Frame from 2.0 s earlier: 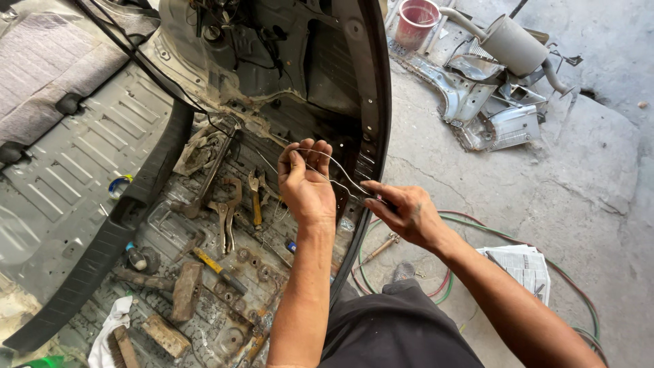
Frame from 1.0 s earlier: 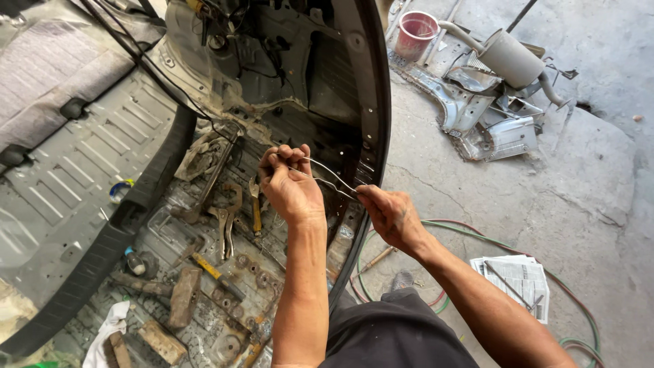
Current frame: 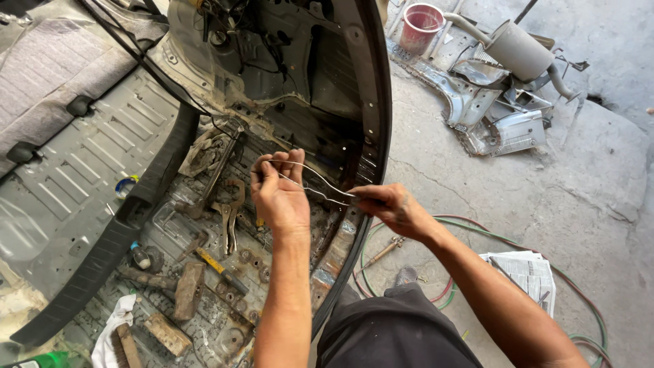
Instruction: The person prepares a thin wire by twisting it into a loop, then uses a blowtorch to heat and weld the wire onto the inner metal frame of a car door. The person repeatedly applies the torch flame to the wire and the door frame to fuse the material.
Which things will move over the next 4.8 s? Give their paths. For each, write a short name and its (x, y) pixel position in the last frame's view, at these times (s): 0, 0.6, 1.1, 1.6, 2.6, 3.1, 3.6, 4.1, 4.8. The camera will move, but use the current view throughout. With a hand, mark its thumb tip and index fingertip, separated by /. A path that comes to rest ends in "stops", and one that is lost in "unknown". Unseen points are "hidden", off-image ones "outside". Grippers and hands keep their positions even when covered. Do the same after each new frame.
thin looped wire bundle: (317, 182) (335, 210) (347, 217) (346, 217) (322, 172) (320, 172) (322, 180) (365, 208) (365, 185)
left hand: (270, 162)/(273, 157) (331, 213)/(323, 211) (336, 225)/(339, 221) (323, 229)/(325, 229) (272, 140)/(286, 133) (265, 130)/(278, 125) (267, 144)/(262, 124) (364, 221)/(365, 215) (347, 181)/(356, 193)
right hand: (357, 206)/(348, 194) (358, 212)/(348, 204) (360, 216)/(359, 210) (371, 208)/(373, 204) (362, 206)/(356, 183) (359, 208)/(342, 179) (371, 198)/(361, 189) (381, 214)/(379, 205) (413, 186)/(424, 186)

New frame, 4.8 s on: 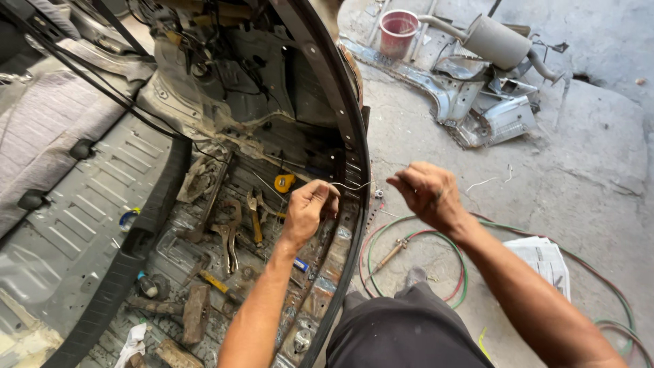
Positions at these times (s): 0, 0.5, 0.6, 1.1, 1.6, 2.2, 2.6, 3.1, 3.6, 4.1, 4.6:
thin looped wire bundle: (345, 187) (328, 186) (324, 186) (315, 189) (344, 220) (353, 218) (321, 208) (309, 227) (284, 254) (250, 322) (250, 322)
left hand: (328, 185)/(339, 196) (273, 145)/(290, 150) (266, 143)/(283, 150) (249, 153)/(265, 154) (337, 224)/(340, 199) (328, 220)/(329, 229) (283, 178)/(294, 175) (261, 192)/(274, 192) (239, 229)/(249, 227) (202, 329)/(197, 326) (341, 329)/(337, 327)
right hand: (390, 182)/(401, 181) (359, 207)/(353, 191) (358, 210)/(350, 192) (352, 216)/(345, 193) (359, 225)/(342, 216) (405, 205)/(402, 202) (356, 229)/(351, 220) (362, 256)/(345, 228) (368, 289)/(339, 266) (413, 306)/(408, 294) (420, 286)/(413, 285)

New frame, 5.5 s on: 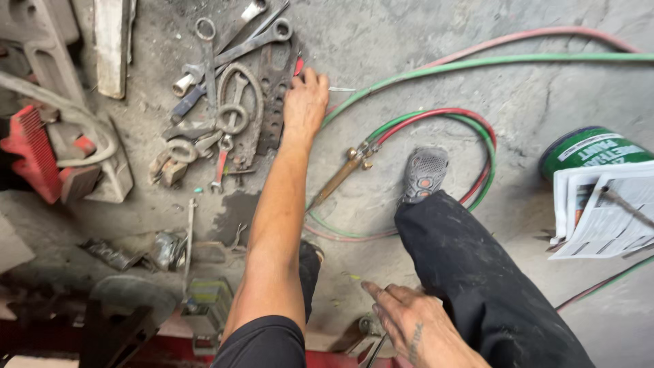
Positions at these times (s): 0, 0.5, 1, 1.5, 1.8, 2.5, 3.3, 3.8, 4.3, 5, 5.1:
brass welding torch: (338, 178) (342, 174) (361, 214) outside outside outside outside hidden outside outside outside
short straight filler wire: (340, 89) hidden hidden hidden hidden hidden outside outside outside stops
left hand: (318, 86)/(316, 74) (347, 196)/(346, 187) (374, 248)/(367, 236) outside outside outside outside outside outside outside outside
right hand: (379, 312)/(365, 283) (374, 312)/(358, 280) (390, 274)/(385, 246) outside outside outside outside outside outside outside outside

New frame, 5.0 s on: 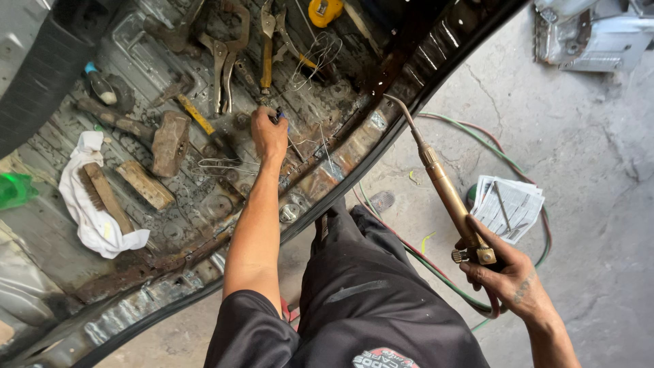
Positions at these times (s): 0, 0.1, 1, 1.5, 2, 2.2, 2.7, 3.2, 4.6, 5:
brass welding torch: (446, 191) (445, 188) (452, 166) (446, 169) (438, 216) (435, 217) (430, 221) (427, 219) (423, 222) (417, 219)
blue lighter: (276, 116) (270, 113) (431, 229) (418, 215) (318, 149) (331, 153) (327, 158) (317, 157) (304, 164) (306, 167)
left hand: (283, 112)/(273, 107) (279, 110)/(271, 106) (449, 229)/(446, 229) (428, 209)/(431, 215) (326, 148)/(334, 145) (325, 141)/(339, 143) (318, 139)/(338, 150) (311, 142)/(331, 153) (297, 152)/(318, 162) (304, 156)/(320, 161)
right hand: (466, 267)/(471, 221) (467, 267)/(471, 219) (461, 244)/(475, 195) (464, 250)/(473, 200) (481, 295)/(477, 245) (477, 295)/(473, 246) (473, 300)/(465, 249) (469, 293)/(463, 246) (463, 289)/(456, 243) (459, 285)/(452, 241)

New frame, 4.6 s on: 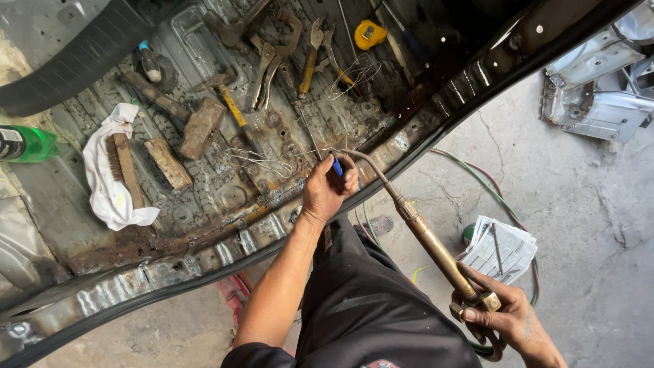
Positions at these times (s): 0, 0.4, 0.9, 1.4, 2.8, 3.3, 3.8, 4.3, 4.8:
brass welding torch: (432, 243) (427, 240) (463, 220) (475, 219) (469, 232) (469, 244) (467, 240) (466, 240) (461, 227)
blue lighter: (337, 167) (340, 169) (267, 183) (238, 193) stops
short straight filler wire: (349, 158) (349, 158) (349, 158) (349, 158) (349, 158) (349, 158) (350, 155) (316, 174) (320, 179)
left hand: (330, 155)/(347, 169) (337, 160)/(350, 168) (273, 182)/(266, 177) (324, 173)/(332, 162) (344, 159)/(346, 150) (302, 159)/(303, 153) (346, 171)/(340, 172) (300, 190)/(298, 190) (311, 194)/(313, 195)
right hand: (465, 313)/(461, 269) (461, 309)/(458, 266) (481, 308)/(489, 259) (498, 306)/(491, 301) (504, 315)/(496, 275) (512, 322)/(497, 285) (510, 316)/(494, 281) (510, 316)/(494, 280) (511, 301)/(495, 267)

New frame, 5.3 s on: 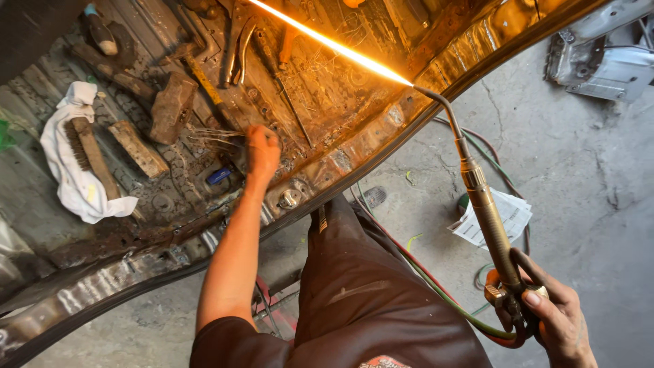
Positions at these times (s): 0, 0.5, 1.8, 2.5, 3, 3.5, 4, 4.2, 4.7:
brass welding torch: (486, 215) (525, 205) (537, 200) (540, 199) (527, 196) (519, 184) (521, 176) (510, 174) (529, 183)
short straight filler wire: hidden hidden hidden (366, 87) (375, 98) (392, 88) (398, 82) (391, 83) (378, 91)
left hand: (274, 134)/(274, 132) (261, 144)/(260, 142) (254, 50)/(220, 10) (327, 129)/(314, 123) (339, 142)/(335, 125) (352, 138)/(347, 126) (351, 130)/(347, 129) (347, 130)/(343, 128) (348, 145)/(340, 144)
right hand: (531, 295)/(517, 256) (568, 295)/(559, 254) (576, 283)/(570, 248) (555, 279)/(558, 242) (543, 278)/(545, 240) (544, 267)/(545, 229) (548, 251)/(546, 214) (538, 248)/(536, 213) (542, 260)/(545, 224)

